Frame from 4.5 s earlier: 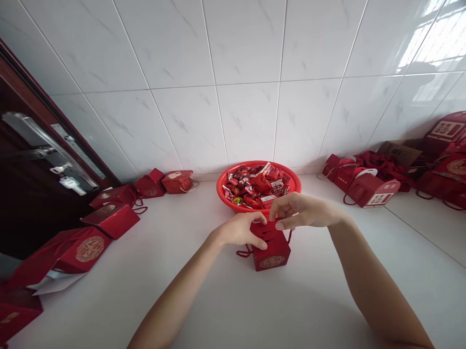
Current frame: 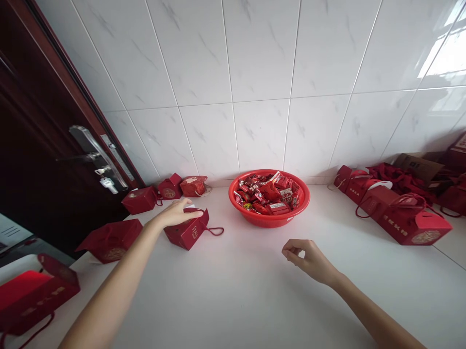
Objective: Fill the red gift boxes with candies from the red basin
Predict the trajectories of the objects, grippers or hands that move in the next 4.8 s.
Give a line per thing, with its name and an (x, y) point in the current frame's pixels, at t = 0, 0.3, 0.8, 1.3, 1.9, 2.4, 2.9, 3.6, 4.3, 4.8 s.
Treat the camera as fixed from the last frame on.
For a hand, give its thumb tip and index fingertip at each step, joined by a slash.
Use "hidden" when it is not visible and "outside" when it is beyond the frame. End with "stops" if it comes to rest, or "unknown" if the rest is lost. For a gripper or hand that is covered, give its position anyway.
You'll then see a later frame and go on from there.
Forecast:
red gift box with rope handles: hidden (203, 239) (270, 258) (269, 255) (266, 263) stops
right hand: (285, 252)/(285, 260) (281, 251)/(280, 256) (279, 252)/(297, 256) (289, 236)/(298, 250) (283, 237)/(282, 243) (295, 226)/(290, 235) (292, 228)/(292, 237) (276, 183)/(277, 185) (270, 190)/(271, 185) (269, 191)/(276, 190)

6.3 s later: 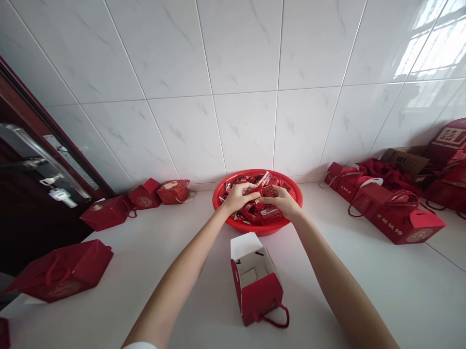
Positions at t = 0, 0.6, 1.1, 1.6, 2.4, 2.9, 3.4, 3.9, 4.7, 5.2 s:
handful of red-wrapped candies: (267, 192) (288, 180) (286, 181) (282, 183) stops
left hand: (261, 194)/(260, 190) (258, 190)/(264, 187) (256, 183)/(255, 182) unknown
right hand: (257, 200)/(260, 192) (282, 179)/(290, 181) (281, 181)/(288, 181) (275, 183)/(280, 181) (273, 186)/(277, 182) stops

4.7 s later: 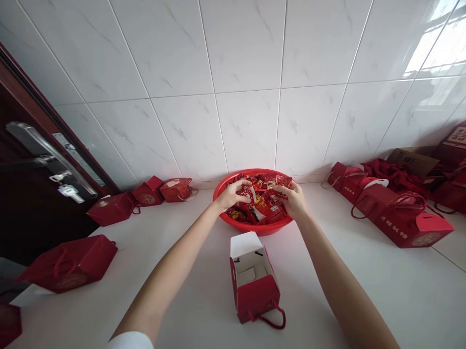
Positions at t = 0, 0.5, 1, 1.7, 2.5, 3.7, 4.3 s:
handful of red-wrapped candies: (282, 185) (281, 186) (279, 187) (270, 189) (268, 190) (261, 268) (249, 253)
left hand: (251, 202)/(252, 186) (246, 190)/(247, 180) (253, 190)/(246, 177) (255, 193)/(252, 178) (235, 201)/(239, 202) (242, 253)/(243, 254) (240, 260)/(242, 260)
right hand: (273, 186)/(277, 182) (271, 187)/(275, 182) (269, 189)/(272, 184) (264, 192)/(266, 187) (264, 196)/(263, 186) (263, 276)/(257, 267) (250, 254)/(252, 252)

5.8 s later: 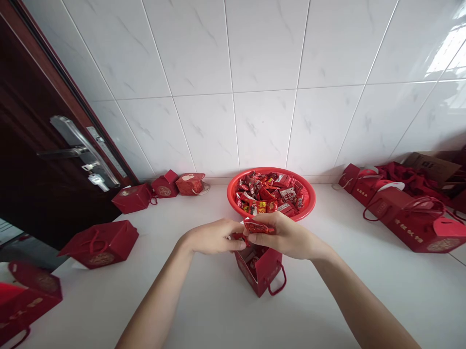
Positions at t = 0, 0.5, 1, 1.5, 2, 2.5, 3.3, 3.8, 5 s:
handful of red-wrapped candies: (256, 229) (261, 242) (261, 244) (252, 258) hidden hidden (253, 261) hidden hidden
left hand: (248, 247)/(243, 249) (243, 257)/(248, 251) (240, 265)/(245, 244) (247, 281)/(247, 243) (245, 246)/(241, 252) (247, 251)/(248, 252) (242, 257)/(248, 231) (247, 271)/(250, 252) (247, 262)/(258, 251)
right hand: (251, 240)/(258, 245) (258, 241)/(262, 238) (261, 248)/(259, 236) (255, 261)/(256, 252) (253, 269)/(264, 282) (260, 267)/(262, 270) (276, 265)/(276, 268) (272, 251)/(276, 246) (288, 270)/(282, 277)

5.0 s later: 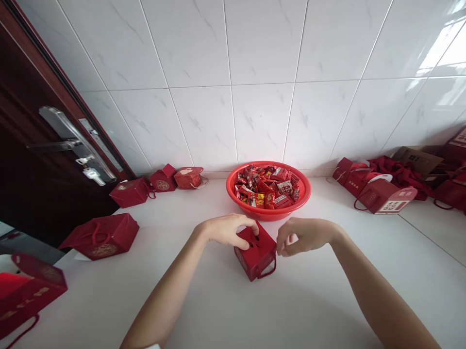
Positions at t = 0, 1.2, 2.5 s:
red gift box with rope handles: (256, 252) (258, 252) (273, 245)
left hand: (246, 248)/(256, 239) (254, 250)/(246, 235) (274, 226)/(277, 202)
right hand: (284, 254)/(279, 261) (288, 238)/(279, 224) (275, 214)/(280, 220)

